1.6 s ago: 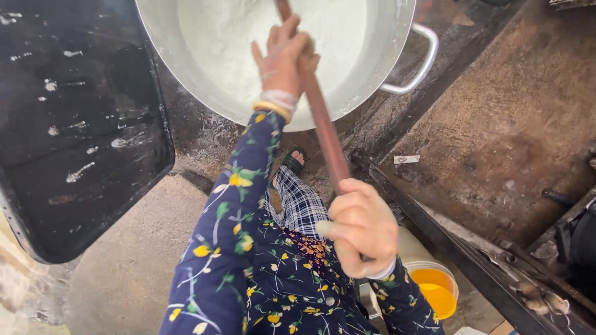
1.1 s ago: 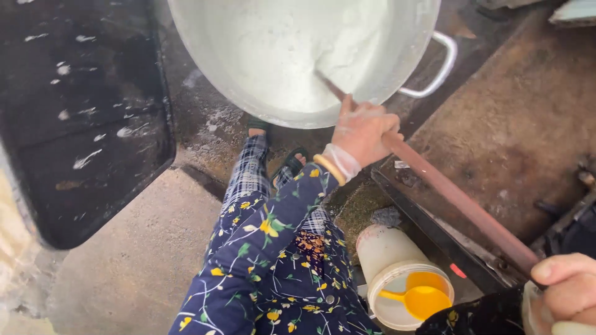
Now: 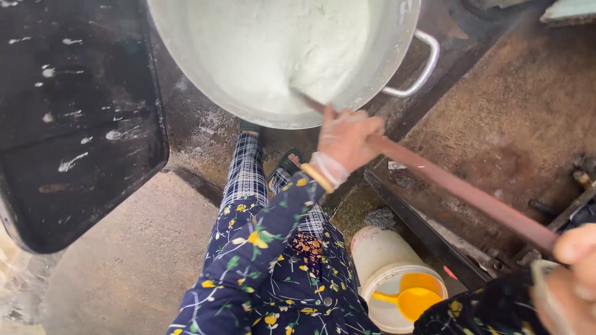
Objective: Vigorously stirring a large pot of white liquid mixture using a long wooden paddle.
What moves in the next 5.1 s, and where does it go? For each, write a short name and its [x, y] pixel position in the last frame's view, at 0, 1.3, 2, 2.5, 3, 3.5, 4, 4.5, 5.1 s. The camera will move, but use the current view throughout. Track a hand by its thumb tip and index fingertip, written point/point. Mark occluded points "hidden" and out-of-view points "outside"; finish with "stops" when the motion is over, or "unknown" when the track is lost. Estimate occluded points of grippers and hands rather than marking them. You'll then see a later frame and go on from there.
long wooden paddle: [410, 160] [319, 109] [336, 110] [324, 137] [398, 112] [341, 85] [322, 149] [383, 185] [396, 155]
left hand: [388, 143]/[382, 143] [316, 69]/[309, 71] [324, 65]/[322, 62] [310, 91]/[299, 93] [381, 95]/[388, 82] [339, 48]/[334, 45] [301, 124]/[300, 106] [383, 147]/[369, 148] [384, 115]/[375, 118]
right hand: outside/[563, 246] [388, 261]/[366, 244] [400, 239]/[367, 219] [420, 283]/[388, 277] [488, 311]/[474, 261] [408, 234]/[376, 211] [398, 282]/[378, 264] [446, 334]/[429, 320] [464, 289]/[438, 276]

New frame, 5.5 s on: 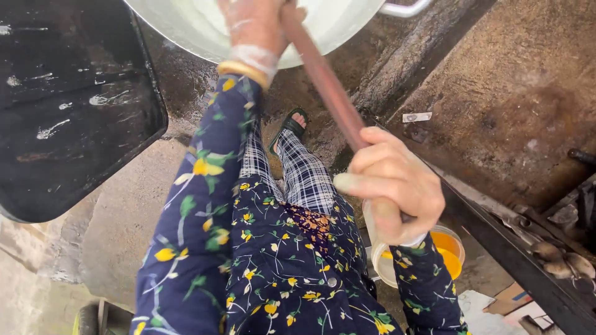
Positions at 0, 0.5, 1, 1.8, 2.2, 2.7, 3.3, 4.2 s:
long wooden paddle: [317, 67] [310, 115] [308, 138] [254, 82] [335, 135] outside [360, 60] [451, 54]
left hand: [313, 36]/[302, 37] [318, 86]/[311, 88] [326, 111]/[319, 111] [282, 43]/[276, 45] [319, 98]/[311, 99] outside [337, 53]/[327, 56] [403, 39]/[385, 61]
right hand: [378, 179]/[342, 186] outside/[365, 304] outside [270, 300]/[265, 263] [501, 299]/[450, 264] [314, 134]/[284, 140] [519, 171]/outside outside

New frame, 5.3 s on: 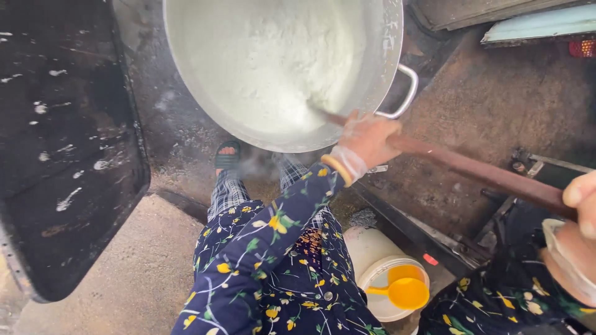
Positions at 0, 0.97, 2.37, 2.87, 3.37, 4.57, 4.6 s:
long wooden paddle: [432, 153] [454, 133] [346, 123] [329, 112] [443, 155] [387, 145] [374, 142]
left hand: [406, 143]/[395, 148] [427, 115]/[417, 117] [345, 105]/[341, 101] [326, 83]/[318, 84] [420, 136]/[398, 149] [357, 135]/[354, 142] [345, 132]/[339, 143]
right hand: outside/[571, 193] outside/[580, 214] [407, 270]/[375, 257] [409, 248]/[384, 245] [555, 250]/[564, 226] [490, 214]/[511, 233] [483, 217]/[509, 238]

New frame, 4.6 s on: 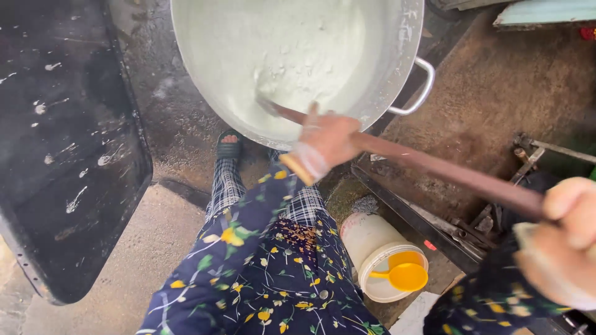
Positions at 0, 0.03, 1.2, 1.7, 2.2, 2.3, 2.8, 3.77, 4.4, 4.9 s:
long wooden paddle: [396, 153] [382, 150] [345, 152] [435, 127] [385, 188] [362, 182] [353, 115] [334, 157] [433, 156] [380, 135]
left hand: [364, 139]/[360, 145] [352, 136]/[346, 147] [323, 122]/[311, 129] [428, 94]/[418, 90] [365, 167]/[355, 169] [342, 157]/[333, 161] [348, 67]/[342, 65] [325, 118]/[317, 115] [420, 132]/[416, 128] [359, 91]/[353, 93]
right hand: [497, 229]/[517, 249] [491, 232]/[516, 255] [539, 297]/[511, 293] [556, 270]/[559, 262] [517, 299]/[524, 293] [484, 310]/[512, 307] [402, 265]/[380, 251] [416, 323]/[390, 311] [547, 266]/[533, 268] [500, 290]/[465, 274]

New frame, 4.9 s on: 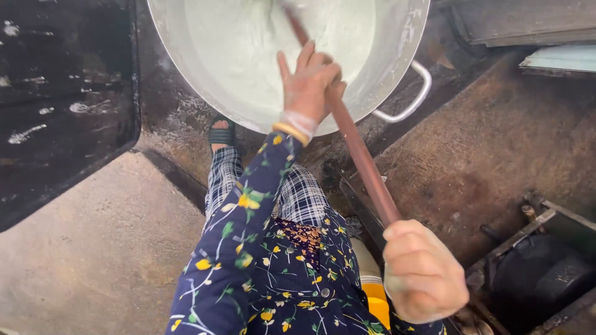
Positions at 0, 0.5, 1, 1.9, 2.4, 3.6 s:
long wooden paddle: [346, 126] [337, 129] [344, 146] [330, 118] [296, 128] [320, 170]
left hand: [345, 89]/[339, 89] [336, 89]/[327, 88] [339, 103]/[325, 107] [343, 93]/[338, 87] [312, 91]/[304, 89] [322, 139]/[310, 139]
right hand: [420, 305]/[397, 288] [399, 270]/[378, 259] [417, 284]/[397, 285] [328, 283]/[304, 265] [299, 281]/[273, 261] [406, 331]/[378, 321]

